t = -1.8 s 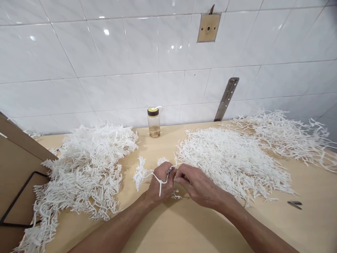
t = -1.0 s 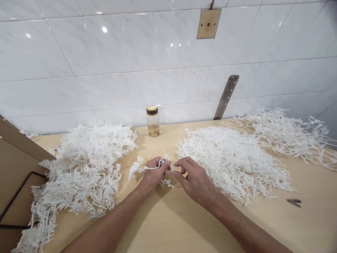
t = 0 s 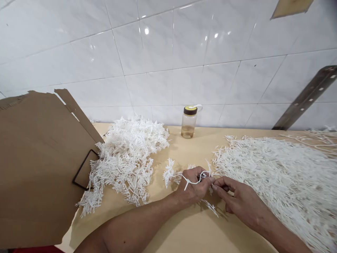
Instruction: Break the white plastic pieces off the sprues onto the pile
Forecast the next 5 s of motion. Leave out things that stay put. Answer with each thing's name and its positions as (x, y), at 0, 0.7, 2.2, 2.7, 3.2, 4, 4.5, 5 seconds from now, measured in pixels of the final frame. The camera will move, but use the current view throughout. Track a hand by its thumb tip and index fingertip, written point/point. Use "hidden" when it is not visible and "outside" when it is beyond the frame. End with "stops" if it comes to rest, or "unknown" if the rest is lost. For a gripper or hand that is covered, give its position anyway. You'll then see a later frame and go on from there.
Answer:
white branching plastic sprue: (192, 181) (187, 176) (183, 175) (182, 175) (182, 176) (187, 178) stops
left hand: (213, 179)/(210, 183) (214, 173)/(208, 179) (206, 166)/(201, 172) (204, 167)/(200, 172) (205, 168)/(201, 173) (212, 174)/(207, 181) stops
right hand: (214, 186)/(214, 192) (217, 183)/(218, 188) (223, 175)/(226, 180) (250, 165)/(253, 168) (214, 178)/(213, 176) (217, 179)/(216, 183) (214, 175)/(211, 183) (212, 179)/(215, 185)

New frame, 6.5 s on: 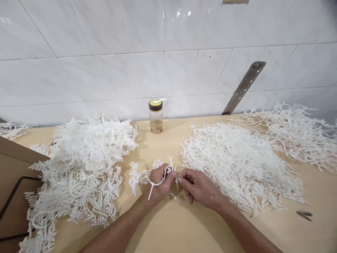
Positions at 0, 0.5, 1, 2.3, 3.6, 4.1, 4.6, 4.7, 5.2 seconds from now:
left hand: (175, 171)/(171, 179) (172, 169)/(168, 176) (166, 163)/(166, 171) (170, 165)/(165, 175) (172, 167)/(171, 172) (178, 176)/(177, 162) (180, 190)/(182, 161) (182, 185)/(184, 164) (179, 170)/(175, 178)
right hand: (179, 178)/(181, 185) (178, 179)/(178, 183) (176, 178)/(176, 180) (175, 189)/(173, 193) (174, 185)/(175, 189) (191, 167)/(187, 166) (181, 171)/(177, 172) (182, 171)/(178, 171) (184, 169)/(181, 172)

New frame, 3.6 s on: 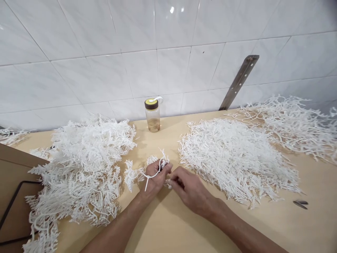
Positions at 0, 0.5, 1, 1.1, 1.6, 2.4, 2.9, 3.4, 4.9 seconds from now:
white branching plastic sprue: (151, 176) (154, 180) (157, 183) (156, 182) (154, 178) (158, 182) (156, 179) (158, 182) (158, 182)
left hand: (170, 164)/(169, 170) (176, 173)/(175, 160) (178, 187)/(180, 159) (180, 182)/(182, 161) (176, 167)/(173, 175) (179, 174)/(175, 177) (178, 170)/(173, 175) (179, 172)/(176, 177) (178, 171)/(176, 176)
right hand: (173, 182)/(173, 186) (188, 164)/(185, 163) (179, 168)/(175, 169) (180, 168)/(175, 168) (181, 166)/(179, 169) (181, 168)/(180, 170) (184, 171)/(183, 173) (185, 173)/(183, 175) (182, 170)/(179, 174)

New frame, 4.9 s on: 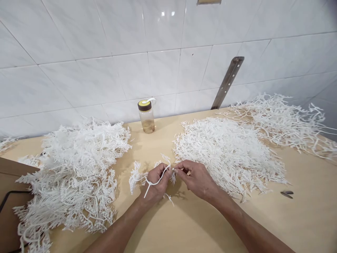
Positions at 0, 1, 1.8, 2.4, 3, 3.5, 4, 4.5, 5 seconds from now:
white branching plastic sprue: (153, 183) (152, 181) (155, 188) (155, 189) (150, 183) (152, 185) (153, 189) (153, 195) (154, 199)
left hand: (172, 170)/(171, 176) (172, 169)/(170, 176) (169, 172)/(169, 178) (169, 173)/(168, 179) (168, 167)/(169, 176) (171, 169)/(171, 178) (171, 171)/(170, 178) (168, 174)/(168, 178) (171, 179)/(173, 182)
right hand: (177, 169)/(174, 174) (195, 155)/(192, 153) (177, 173)/(175, 176) (175, 172)/(173, 176) (195, 157)/(194, 157) (175, 171)/(172, 174) (177, 172)/(174, 176) (174, 175)/(174, 176) (181, 169)/(181, 171)

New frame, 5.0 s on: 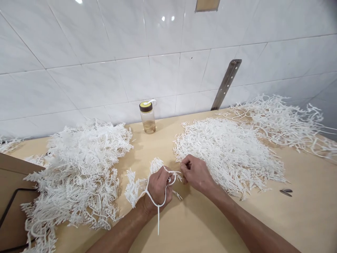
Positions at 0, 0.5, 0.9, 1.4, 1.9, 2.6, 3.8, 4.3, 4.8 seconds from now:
white branching plastic sprue: (156, 197) (152, 187) (152, 187) (153, 189) (152, 191) (150, 187) (147, 181) (156, 188) (159, 175)
left hand: (172, 177)/(174, 180) (169, 168)/(167, 175) (169, 167)/(167, 174) (171, 169)/(170, 176) (170, 169)/(169, 175) (170, 167)/(170, 173) (161, 159)/(164, 157) (173, 175)/(175, 158) (175, 175)/(174, 156)
right hand: (182, 168)/(182, 169) (181, 164)/(179, 163) (176, 169)/(176, 174) (178, 172)/(177, 178) (178, 169)/(179, 173) (189, 154)/(189, 158) (172, 182)/(169, 187) (176, 167)/(174, 164) (181, 160)/(182, 168)

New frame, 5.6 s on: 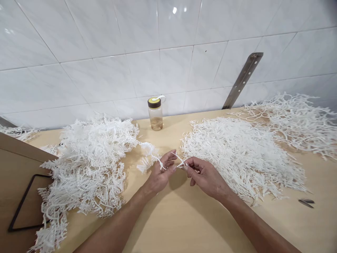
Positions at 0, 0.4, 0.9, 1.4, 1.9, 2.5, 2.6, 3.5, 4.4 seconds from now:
white branching plastic sprue: (162, 163) (165, 161) (171, 165) (162, 165) (158, 169) (158, 173) (157, 173) (170, 186) (167, 182)
left hand: (178, 166)/(176, 151) (166, 154)/(171, 155) (168, 153)/(174, 158) (166, 152)/(168, 153) (165, 154)/(163, 155) (167, 157)/(167, 158) (168, 156)/(167, 156) (184, 175)/(184, 174) (174, 166)/(169, 167)
right hand: (183, 167)/(183, 171) (191, 160)/(191, 165) (186, 165)/(184, 167) (181, 181)/(176, 185) (180, 184)/(178, 188) (173, 202)/(175, 206) (177, 194)/(185, 203) (185, 167)/(186, 166) (190, 159)/(184, 165)

